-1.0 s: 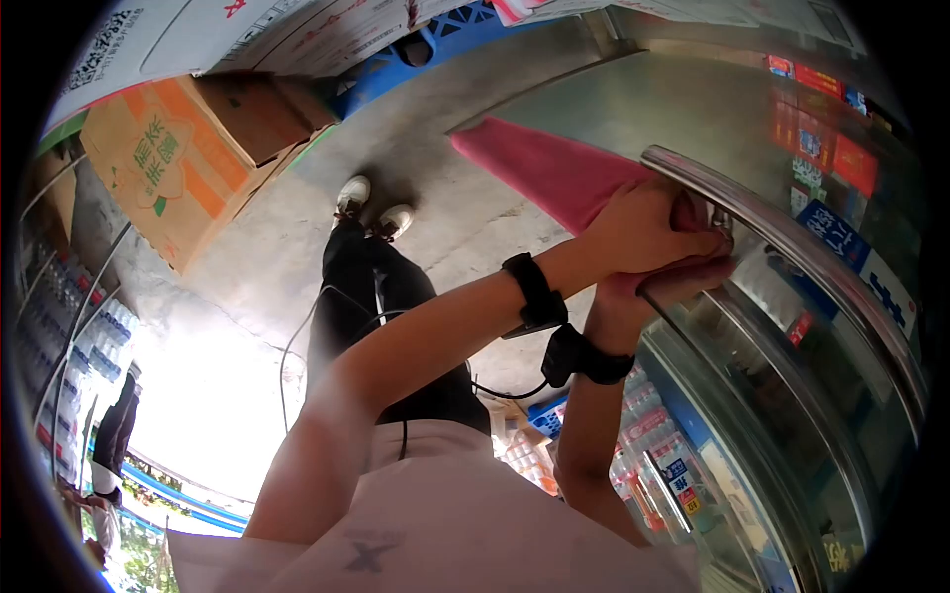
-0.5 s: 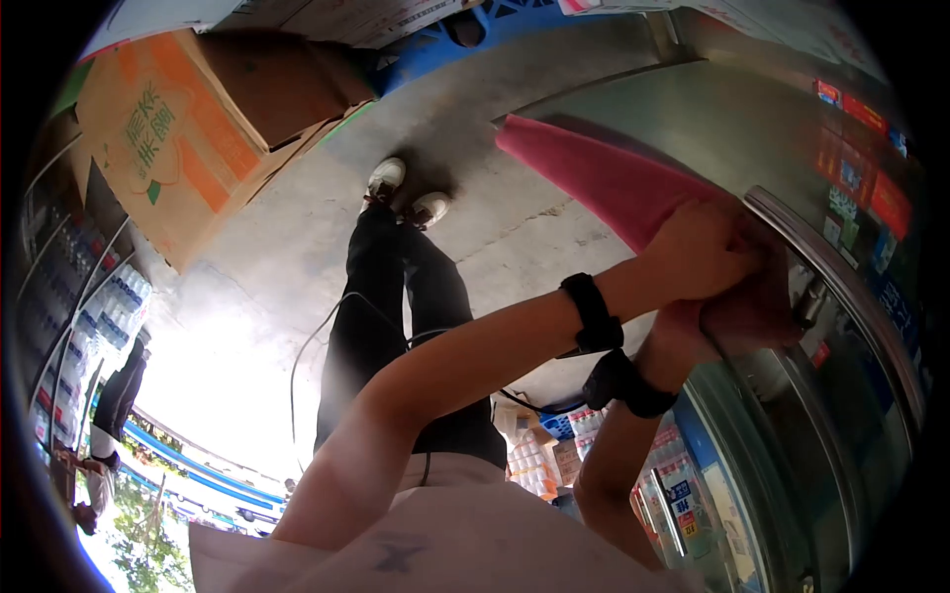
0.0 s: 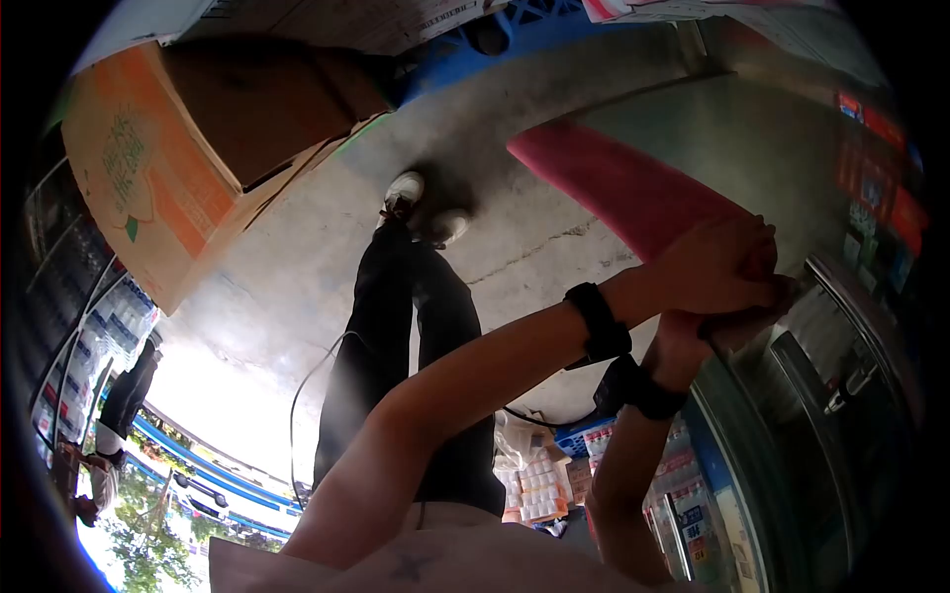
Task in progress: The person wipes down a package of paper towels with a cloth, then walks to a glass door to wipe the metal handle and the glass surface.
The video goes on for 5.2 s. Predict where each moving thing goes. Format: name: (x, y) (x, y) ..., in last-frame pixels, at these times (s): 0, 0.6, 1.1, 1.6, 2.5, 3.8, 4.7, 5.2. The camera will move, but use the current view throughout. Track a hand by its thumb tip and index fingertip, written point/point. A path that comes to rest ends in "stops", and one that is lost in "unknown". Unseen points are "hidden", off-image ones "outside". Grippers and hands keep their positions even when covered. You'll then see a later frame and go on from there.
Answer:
pink cloth: (653, 205) (605, 171) (671, 210) (696, 244) (705, 262) (700, 249) (685, 225) (713, 261)
left hand: (768, 291)/(764, 246) (677, 211)/(677, 196) (749, 285)/(763, 246) (707, 238)/(717, 198) (738, 263)/(740, 234) (711, 277)/(720, 231) (770, 234)/(763, 232) (786, 390)/(812, 331)
right hand: (785, 304)/(769, 251) (705, 213)/(681, 176) (754, 300)/(748, 246) (759, 302)/(749, 236) (732, 317)/(766, 289) (712, 291)/(738, 282) (702, 310)/(719, 292) (733, 399)/(747, 366)

